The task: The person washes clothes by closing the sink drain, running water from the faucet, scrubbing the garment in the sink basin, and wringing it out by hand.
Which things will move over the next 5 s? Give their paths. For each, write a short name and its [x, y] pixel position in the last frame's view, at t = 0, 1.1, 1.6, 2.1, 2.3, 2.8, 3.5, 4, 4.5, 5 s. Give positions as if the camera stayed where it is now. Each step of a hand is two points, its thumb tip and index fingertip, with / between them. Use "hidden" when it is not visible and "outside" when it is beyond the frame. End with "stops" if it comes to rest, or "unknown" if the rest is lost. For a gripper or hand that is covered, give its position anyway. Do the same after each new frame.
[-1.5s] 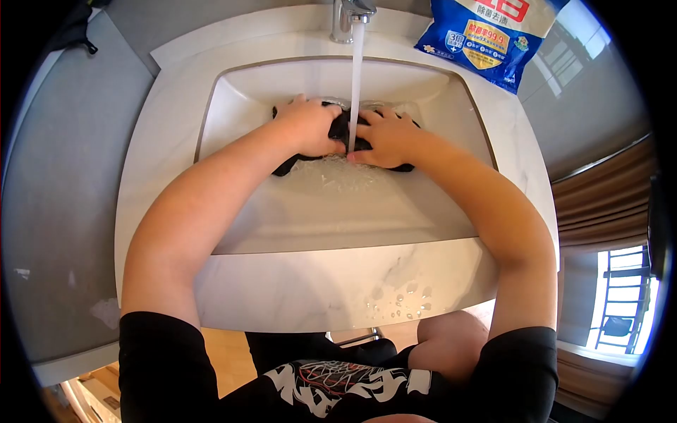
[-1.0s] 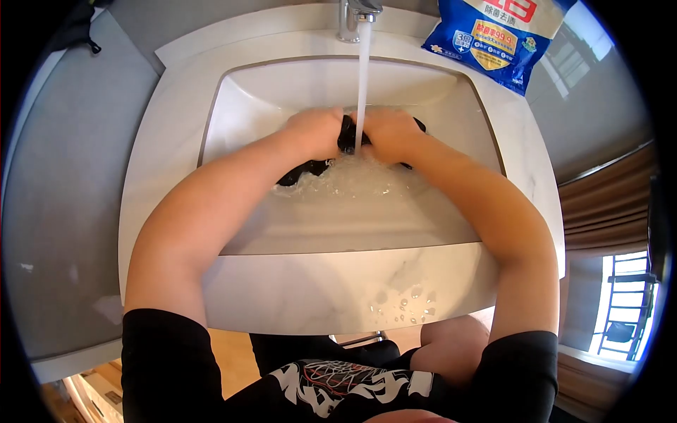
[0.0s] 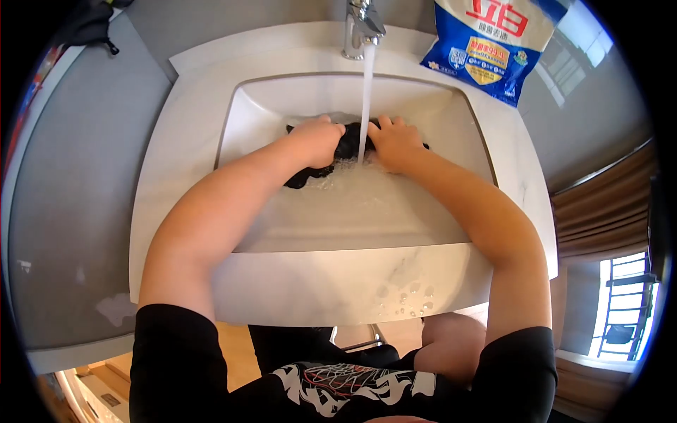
black garment: [349, 143] [372, 159] [365, 160] [367, 154] [367, 157] [357, 151] [348, 152] stops
left hand: [323, 155]/[332, 136] [340, 131]/[346, 122] [333, 188]/[321, 170] [310, 166]/[315, 165] [318, 171]/[312, 167] [336, 179]/[321, 160] [325, 166]/[299, 127] [329, 175]/[308, 133] [337, 186]/[312, 137] [350, 191]/[342, 136]
right hand: [378, 158]/[371, 130] [409, 258]/[423, 244] [412, 258]/[424, 251] [420, 263]/[437, 256] [414, 266]/[432, 255] [367, 3]/outside [379, 154]/[379, 128] [385, 164]/[378, 136] [385, 176]/[378, 131] [367, 180]/[359, 134]

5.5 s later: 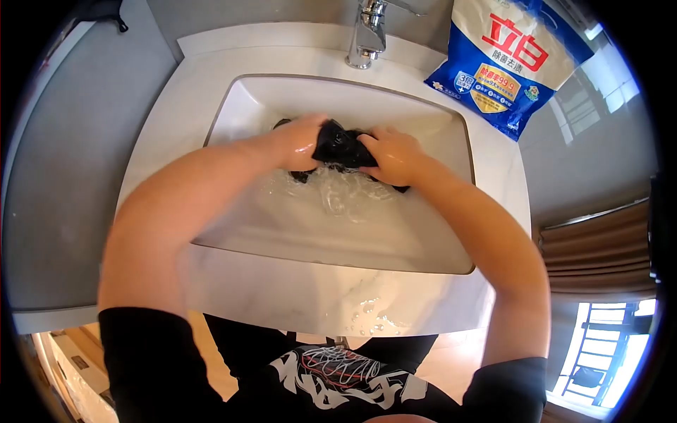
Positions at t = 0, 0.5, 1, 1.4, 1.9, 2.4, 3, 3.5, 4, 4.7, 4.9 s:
black garment: [342, 148] [346, 149] [348, 138] [357, 166] [347, 151] [344, 160] [350, 144] [340, 159] [345, 158] [341, 167] [339, 157]
left hand: [321, 162]/[334, 133] [339, 192]/[336, 130] [334, 158]/[338, 130] [324, 201]/[346, 153] [336, 171]/[341, 145] [301, 186]/[327, 135] [346, 169]/[336, 134] [315, 193]/[312, 147] [336, 182]/[328, 149] [332, 183]/[312, 132] [342, 187]/[328, 131]
right hand: [370, 175]/[360, 140] [347, 171]/[368, 134] [360, 161]/[369, 130] [364, 199]/[386, 149] [348, 174]/[366, 141] [384, 199]/[375, 159] [350, 168]/[358, 141] [379, 197]/[370, 171] [358, 177]/[360, 146] [370, 196]/[378, 168] [345, 203]/[356, 144]

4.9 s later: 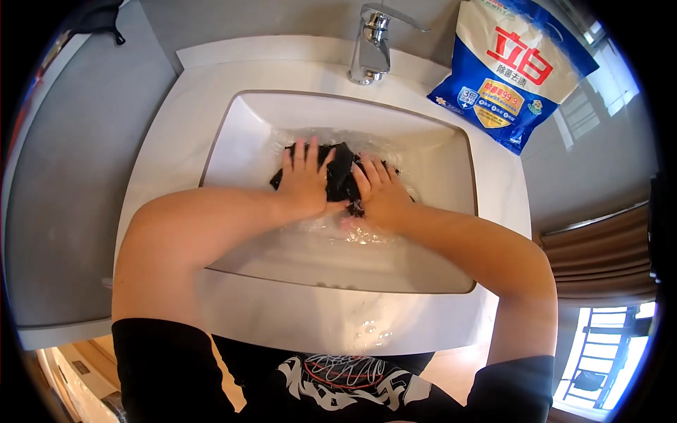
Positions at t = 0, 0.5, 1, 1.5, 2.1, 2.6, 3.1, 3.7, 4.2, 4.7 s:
black garment: [341, 174] [347, 164] [346, 173] [347, 167] [349, 180] [358, 172] [346, 175] [361, 154] [368, 112] [348, 167]
left hand: [344, 205]/[330, 148] [342, 193]/[324, 171] [325, 197]/[310, 138] [323, 178]/[321, 161] [332, 199]/[344, 158] [307, 179]/[316, 150] [339, 204]/[345, 154] [341, 117]/[335, 114] [400, 153]/[353, 88] [316, 183]/[321, 141]
right hand: [347, 221]/[357, 162] [357, 192]/[362, 160] [374, 198]/[384, 156] [369, 182]/[372, 158] [362, 200]/[363, 160] [417, 181]/[410, 159] [350, 197]/[354, 158] [380, 97]/[377, 89] outside [424, 165]/[403, 147]

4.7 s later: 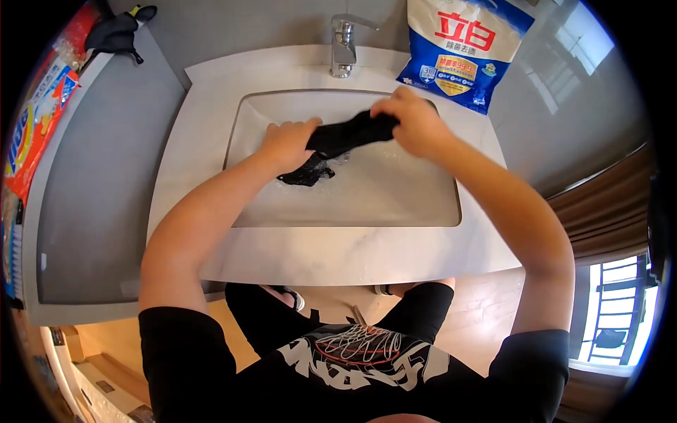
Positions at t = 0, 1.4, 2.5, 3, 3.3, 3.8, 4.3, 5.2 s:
black garment: [338, 139] [341, 153] [352, 110] [341, 132] [350, 139] [360, 143] [352, 145] [342, 156]
left hand: [315, 158]/[315, 125] [339, 184]/[335, 136] [358, 148]/[335, 108] [333, 130]/[320, 100] [329, 134]/[319, 99] [312, 145]/[317, 131] [360, 153]/[359, 133] [350, 142]/[349, 131]
right hand: [394, 125]/[375, 114] [357, 180]/[357, 138] [359, 103]/[357, 86] [341, 170]/[352, 109] [362, 139]/[362, 120] [394, 109]/[396, 107] [383, 107]/[368, 120] [366, 142]/[385, 94]

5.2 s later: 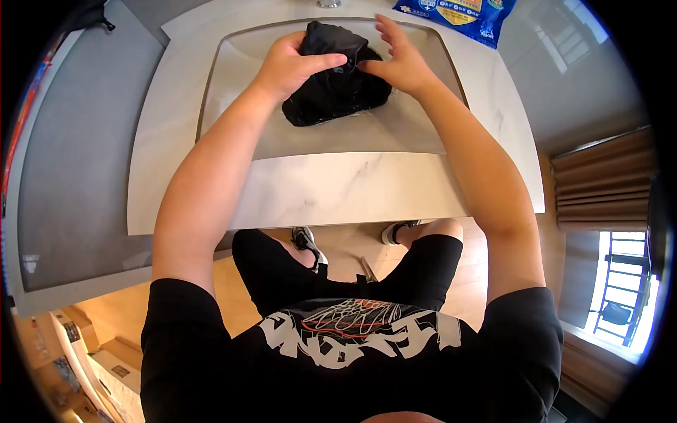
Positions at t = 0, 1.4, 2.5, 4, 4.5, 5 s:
black garment: [334, 79] [328, 79] [346, 69] [324, 77] [317, 77] [316, 77]
left hand: [341, 58]/[340, 49] [318, 53]/[331, 30] [314, 35]/[314, 38] [271, 13]/[287, 16] [233, 20]/[252, 20] [233, 22]/[251, 23]
right hand: [363, 65]/[380, 16] [349, 97]/[355, 72] [405, 25]/[413, 22] [377, 104]/[376, 84] [367, 100]/[360, 85] [372, 71]/[373, 59]

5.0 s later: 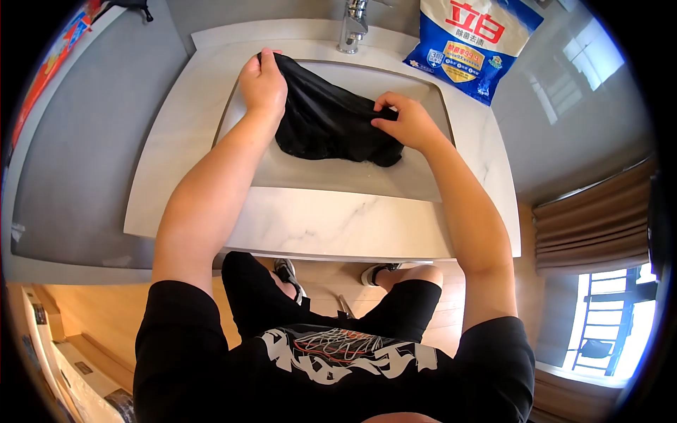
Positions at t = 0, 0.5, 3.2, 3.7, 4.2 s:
black garment: [328, 118] [324, 116] hidden hidden outside

